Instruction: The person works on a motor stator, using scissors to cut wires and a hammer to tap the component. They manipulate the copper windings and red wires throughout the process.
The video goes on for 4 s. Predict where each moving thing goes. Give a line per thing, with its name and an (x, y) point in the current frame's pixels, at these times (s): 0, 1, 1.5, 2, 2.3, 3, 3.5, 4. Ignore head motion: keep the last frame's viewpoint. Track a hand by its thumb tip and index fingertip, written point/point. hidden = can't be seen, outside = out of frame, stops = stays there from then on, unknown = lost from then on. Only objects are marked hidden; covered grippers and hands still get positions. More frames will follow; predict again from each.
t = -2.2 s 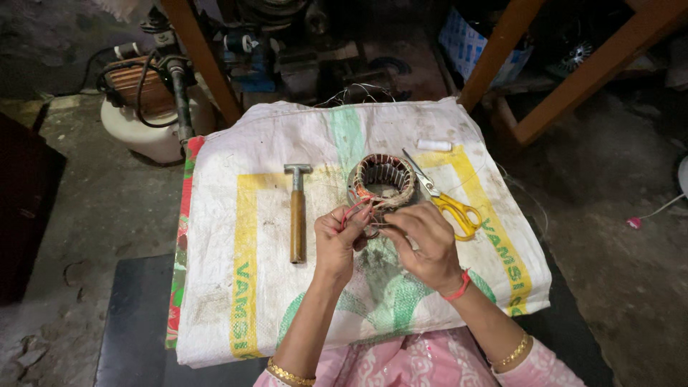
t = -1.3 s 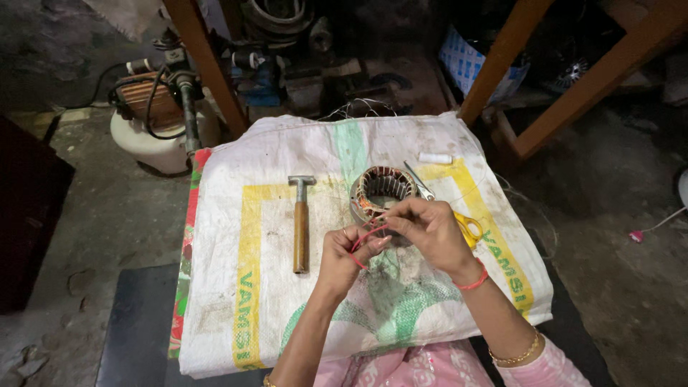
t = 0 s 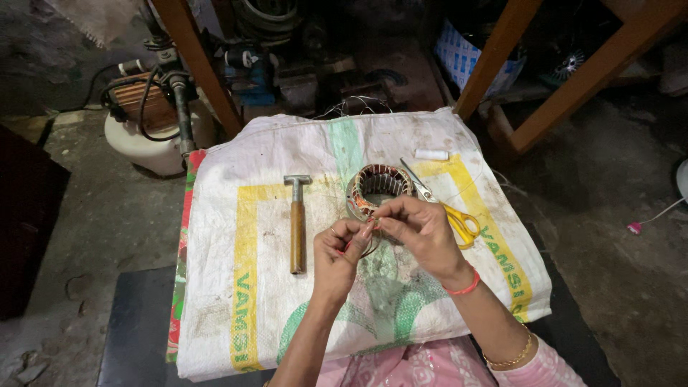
right hand: (384, 221)/(378, 214) (390, 221)/(399, 239) (387, 244)/(382, 226) (389, 224)/(392, 242) (394, 243)/(398, 223) (390, 232)/(394, 244) (390, 241)/(397, 218) (384, 244)/(382, 235)

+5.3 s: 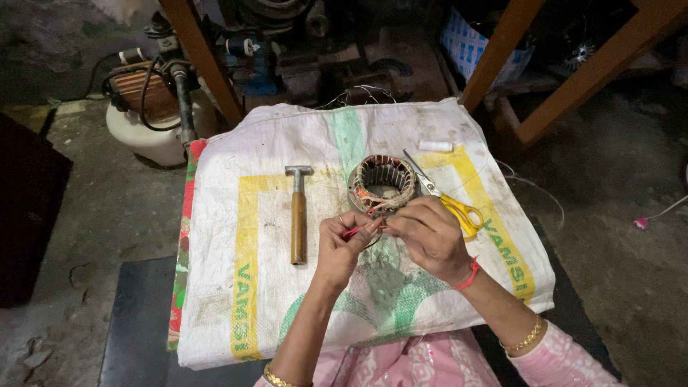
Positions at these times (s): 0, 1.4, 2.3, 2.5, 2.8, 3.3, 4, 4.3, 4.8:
bunch of red lead wires: (360, 228) (360, 232) (370, 216) (370, 217) (373, 222) (369, 221) (371, 212) stops
left hand: (376, 227)/(376, 233) (373, 222)/(373, 232) (370, 225)/(373, 219) (364, 221)/(367, 221) (373, 223)/(375, 225) (371, 221)/(371, 228) (371, 217)/(372, 223) (377, 211)/(379, 216) (374, 213)/(376, 222)
right hand: (398, 231)/(392, 221) (400, 221)/(402, 225) (385, 219)/(384, 211) (382, 220)/(385, 213) (393, 218)/(397, 227) (397, 224)/(402, 207) (386, 218)/(389, 227) (398, 209)/(395, 226) (388, 222)/(387, 213)

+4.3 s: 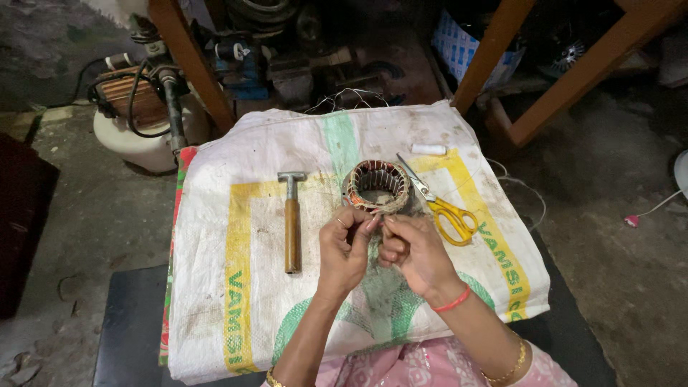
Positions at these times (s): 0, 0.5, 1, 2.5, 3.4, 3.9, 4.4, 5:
right hand: (392, 218)/(389, 236) (382, 233)/(381, 225) (384, 225)/(380, 235) (398, 217)/(390, 232) (386, 234)/(379, 228) (385, 229)/(392, 226) (398, 222)/(389, 241) (389, 230)/(389, 224)

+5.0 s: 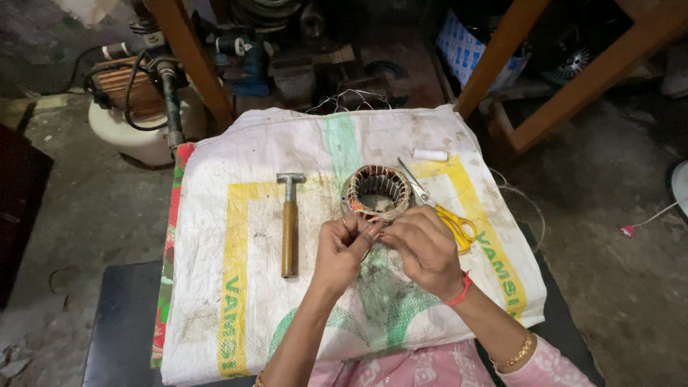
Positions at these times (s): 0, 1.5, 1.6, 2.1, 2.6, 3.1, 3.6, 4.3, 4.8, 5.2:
bunch of red lead wires: (373, 226) (369, 227) (362, 231) (328, 240) (326, 239) (325, 241) (332, 248) (340, 258) (349, 254) (347, 251)
left hand: (377, 227)/(376, 240) (372, 233)/(369, 236) (358, 223)/(360, 227) (300, 203)/(304, 205) (294, 199)/(300, 202) (289, 202)/(296, 204) (280, 215)/(308, 214) (321, 276)/(308, 254) (341, 288)/(348, 256) (353, 283)/(357, 267)
right hand: (391, 235)/(391, 230) (389, 224)/(387, 238) (409, 216)/(397, 226) (332, 262)/(341, 237) (326, 270)/(329, 261) (322, 270)/(322, 258) (351, 256)/(356, 254) (367, 238)/(366, 238) (378, 232)/(375, 236) (379, 230)/(375, 234)

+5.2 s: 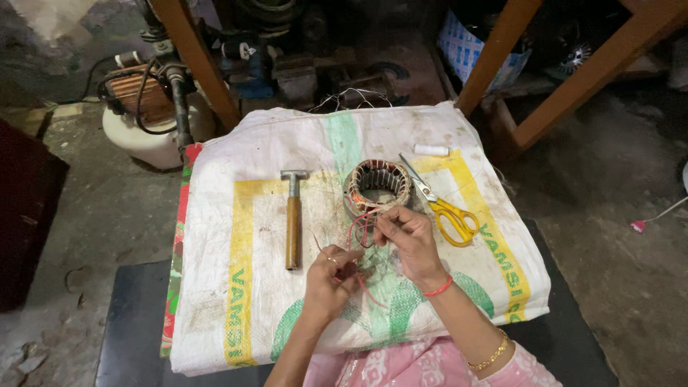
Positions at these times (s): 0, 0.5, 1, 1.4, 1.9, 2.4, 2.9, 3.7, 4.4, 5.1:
bunch of red lead wires: (351, 243) (343, 240) (342, 235) (346, 230) (341, 235) (338, 236) (334, 234) (335, 235) (321, 230) (340, 224)
left hand: (358, 275)/(362, 260) (321, 230)/(340, 229) (334, 226)/(355, 226) (349, 226)/(364, 218) (328, 219)/(346, 222) (308, 228)/(323, 219) (324, 246)/(322, 226) (345, 237)/(335, 221) (332, 218)/(339, 215) (326, 210)/(303, 188)
right hand: (382, 222)/(379, 226) (379, 227)/(382, 228) (396, 217)/(400, 222) (392, 208)/(393, 209) (389, 216)/(380, 195) (370, 232)/(369, 218) (355, 214)/(356, 207) (348, 207)/(348, 195) (349, 238)/(343, 222) (377, 259)/(378, 253)

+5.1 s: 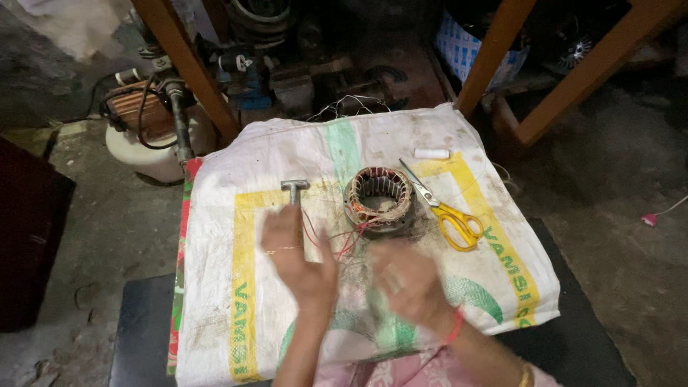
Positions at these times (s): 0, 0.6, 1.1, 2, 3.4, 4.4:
hammer with wooden handle: (295, 198) (295, 198) (295, 198) (295, 198) (413, 212) (406, 212)
left hand: (321, 229)/(297, 208) (403, 241)/(384, 207) (402, 239)/(381, 206) (365, 230)/(327, 212) (368, 228)/(327, 175) (287, 207)/(284, 210)
right hand: (376, 277)/(376, 270) (407, 204)/(409, 173) (411, 200)/(417, 165) (403, 206)/(407, 166) (425, 247)/(419, 210) (425, 242)/(421, 210)

